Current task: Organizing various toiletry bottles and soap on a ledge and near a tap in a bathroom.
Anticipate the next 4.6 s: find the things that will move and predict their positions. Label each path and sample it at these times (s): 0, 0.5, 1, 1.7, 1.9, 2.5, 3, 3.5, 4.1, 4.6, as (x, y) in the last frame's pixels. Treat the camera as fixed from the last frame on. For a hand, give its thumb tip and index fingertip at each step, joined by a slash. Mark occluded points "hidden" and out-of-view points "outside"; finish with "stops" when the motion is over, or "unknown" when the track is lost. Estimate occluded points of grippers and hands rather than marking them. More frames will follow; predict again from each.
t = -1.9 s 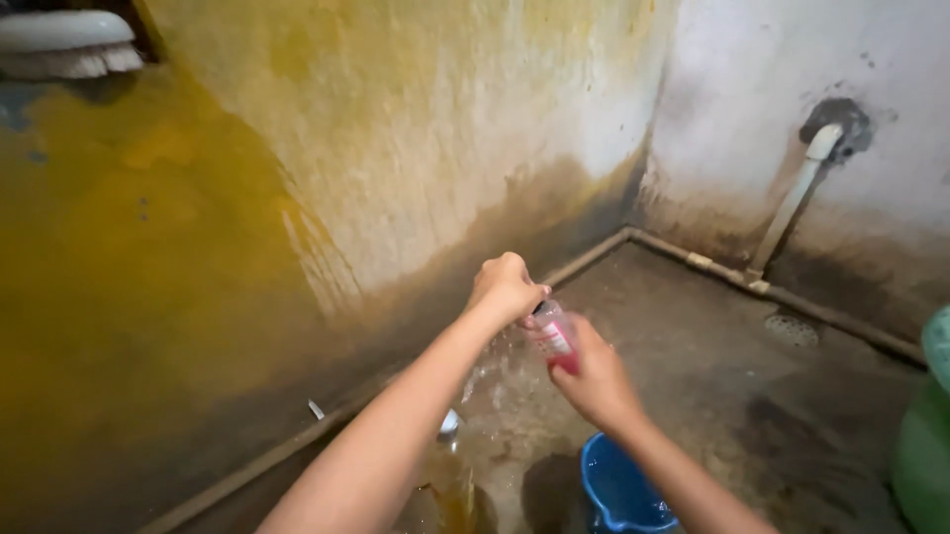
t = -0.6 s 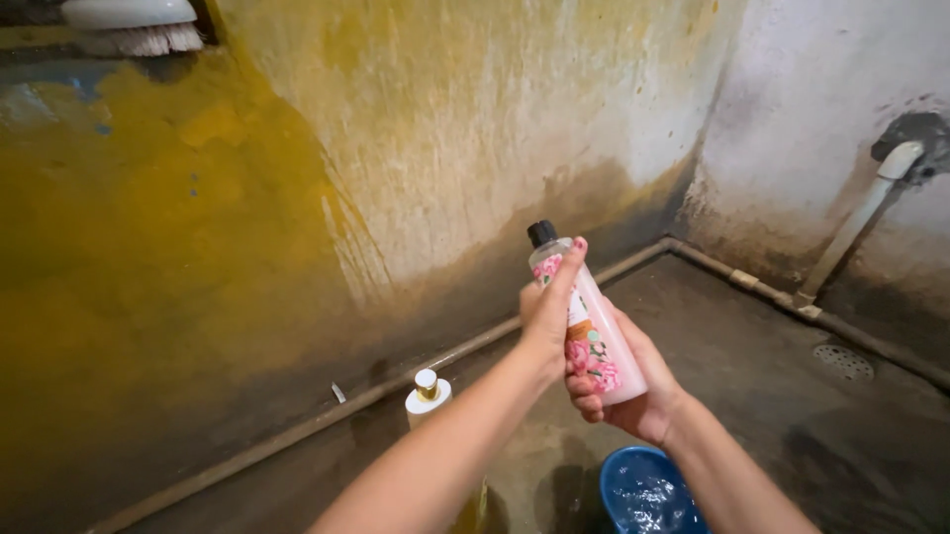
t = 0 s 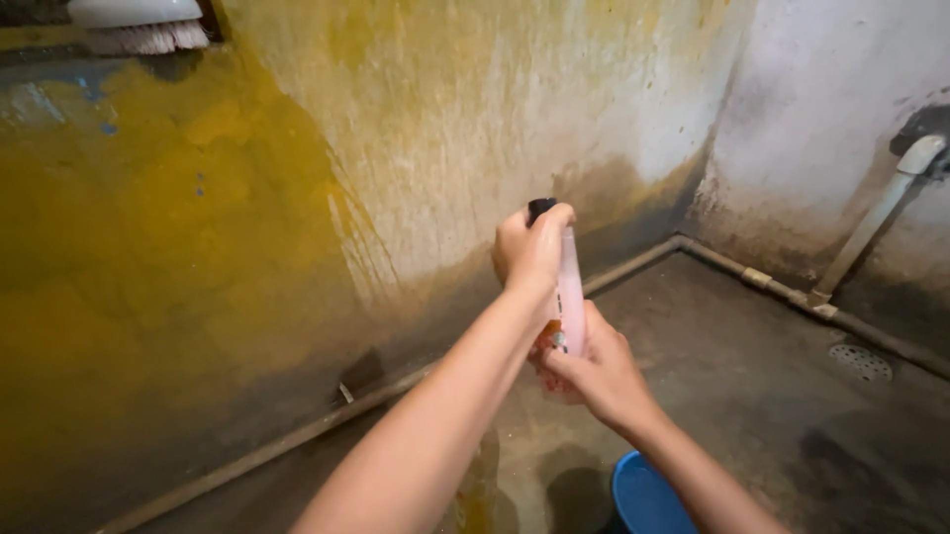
pink body wash bottle with black cap: (564, 289) (574, 268) (484, 72) outside outside outside outside (201, 21) stops
white scrub brush: (140, 22) (140, 22) (140, 22) (224, 28) (199, 12) (117, 22) outside stops
yellow Vim dish soap bottle: (478, 490) (478, 490) (478, 490) (478, 490) (478, 490) (478, 490) (478, 490) (478, 490) (478, 490) (438, 377)
left hand: (564, 208)/(558, 223) (637, 166)/(616, 189) (537, 123)/(518, 139) (230, 25)/(207, 1) (218, 38)/outside (135, 22)/outside (86, 27)/outside (245, 79)/outside (462, 342)/(458, 302) (511, 361)/(494, 351)
right hand: (540, 352)/(554, 323) (536, 345)/(527, 308) (491, 178)/(486, 182) outside outside outside outside (267, 86)/(284, 20) (476, 341)/(485, 338) (602, 352)/(611, 370)

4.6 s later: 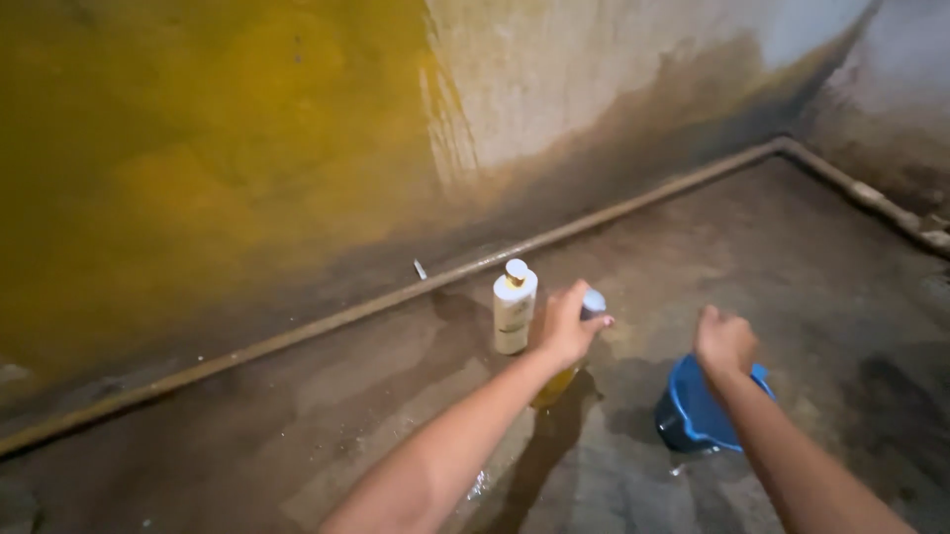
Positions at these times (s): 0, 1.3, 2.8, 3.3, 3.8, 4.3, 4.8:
yellow Vim dish soap bottle: (566, 363) (575, 352) (604, 344) (621, 330) (603, 263) (627, 262) (602, 262)
left hand: (613, 320)/(592, 304) (599, 343)/(572, 291) (613, 283)/(593, 287) (611, 247)/(606, 251) (596, 179)/(604, 198) (665, 273)/(655, 263) (597, 224)/(611, 234)
right hand: (703, 311)/(708, 332) (556, 314)/(570, 285) (663, 293)/(637, 291) (636, 239)/(620, 224) (653, 280)/(607, 306) (664, 304)/(625, 316) (616, 345)/(664, 304)

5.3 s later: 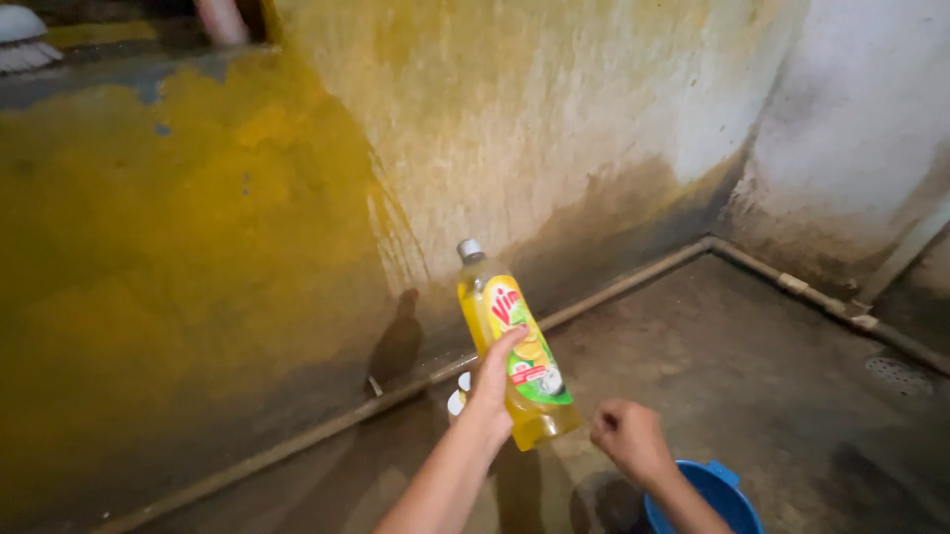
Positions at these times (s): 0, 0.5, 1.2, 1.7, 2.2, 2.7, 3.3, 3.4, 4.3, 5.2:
pink body wash bottle with black cap: (220, 19) (220, 19) (220, 19) (220, 19) (220, 19) (220, 19) outside outside (136, 82) (136, 82)
yellow Vim dish soap bottle: (514, 349) (535, 350) (555, 364) (503, 287) (318, 96) outside outside outside (40, 91) (40, 91)
white Dove bottle with gold cap: (460, 403) (460, 403) (460, 403) (460, 403) hidden hidden hidden hidden hidden (433, 405)
left hand: (523, 328)/(531, 333) (559, 355)/(552, 344) (533, 347)/(553, 343) (523, 300)/(509, 275) (381, 133)/(311, 92) outside outside outside (204, 102)/(165, 44) (443, 398)/(430, 375)
right hand: (596, 431)/(602, 427) (680, 472)/(667, 471) (498, 345)/(509, 296) (522, 309)/(524, 283) (331, 223)/(348, 151) outside (127, 55)/outside (133, 52)/outside (233, 91)/(238, 66) (480, 366)/(478, 358)

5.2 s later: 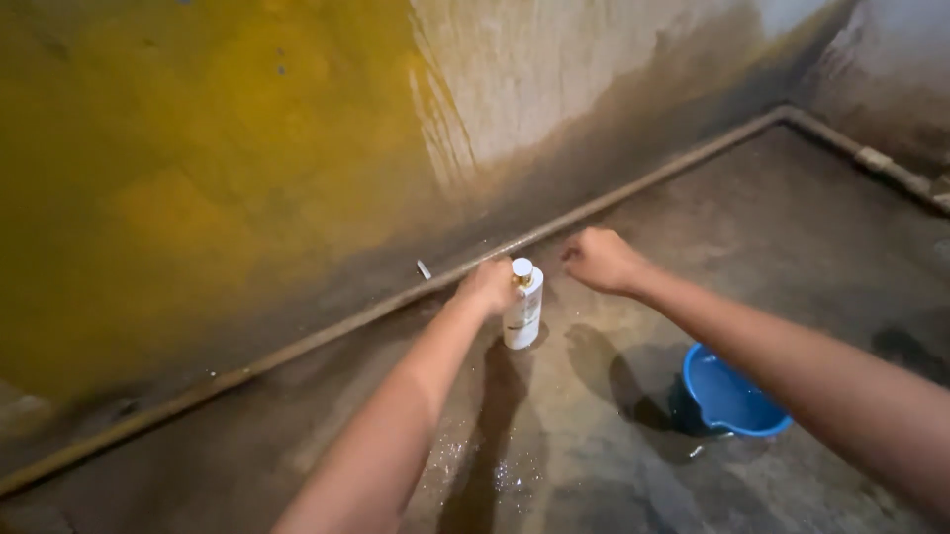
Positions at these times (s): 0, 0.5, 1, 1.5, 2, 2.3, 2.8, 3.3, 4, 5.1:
white Dove bottle with gold cap: (522, 306) (550, 322) (583, 329) (580, 323) (573, 274) (546, 275) (529, 326) (509, 261) (550, 246) (557, 343)
left hand: (523, 296)/(507, 271) (569, 295)/(555, 282) (598, 297)/(586, 282) (563, 265)/(564, 260) (564, 213)/(561, 211) (553, 215)/(551, 216) (510, 217)/(557, 236) (483, 170)/(490, 194) (564, 248)/(603, 235) (585, 320)/(572, 320)
right hand: (568, 266)/(564, 257) (672, 304)/(665, 312) (688, 363)/(677, 363) (568, 258)/(558, 249) (560, 330)/(598, 287) (534, 345)/(559, 306) (558, 383)/(489, 351) (520, 324)/(556, 257) (566, 381)/(506, 320) (681, 377)/(670, 370)

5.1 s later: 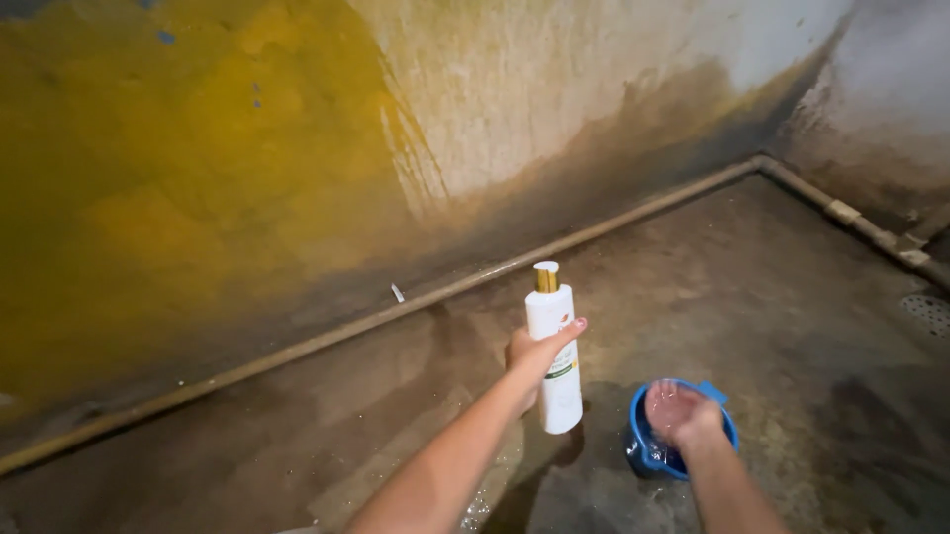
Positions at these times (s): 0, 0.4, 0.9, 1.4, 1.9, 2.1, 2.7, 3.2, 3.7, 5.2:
white Dove bottle with gold cap: (555, 353) (539, 358) (562, 314) (581, 281) (584, 243) (582, 246) (575, 249) (587, 265) (557, 236) (576, 319)
left hand: (583, 328)/(571, 328) (552, 351)/(545, 321) (583, 283)/(557, 255) (588, 345)/(570, 301) (579, 303)/(540, 267) (584, 318)/(547, 278) (587, 280)/(572, 272) (489, 267)/(531, 283) (472, 256)/(500, 273) (603, 315)/(574, 288)
right hand: (684, 391)/(672, 384) (528, 280)/(526, 294) (547, 256)/(562, 257) (597, 205)/(596, 197) (548, 273)/(547, 245) (552, 290)/(541, 256) (573, 234)/(538, 234) (617, 191)/(612, 192) (511, 307)/(503, 287) (691, 331)/(683, 334)

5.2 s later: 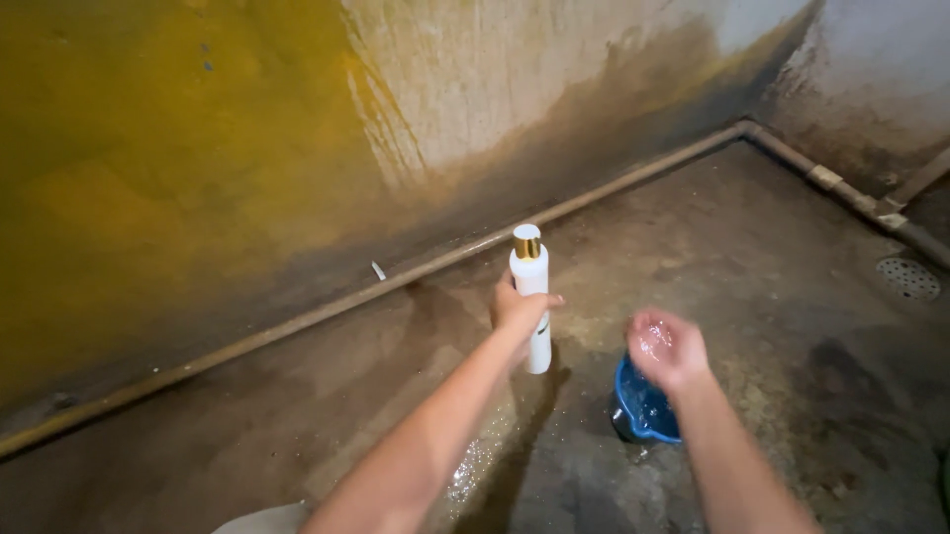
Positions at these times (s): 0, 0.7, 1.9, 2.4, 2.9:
white Dove bottle with gold cap: (531, 303) (548, 281) outside hidden hidden
left hand: (559, 299)/(531, 268) (573, 259)/(570, 238) unknown
right hand: (656, 312)/(647, 316) (542, 203)/(562, 202) (129, 297)/outside unknown

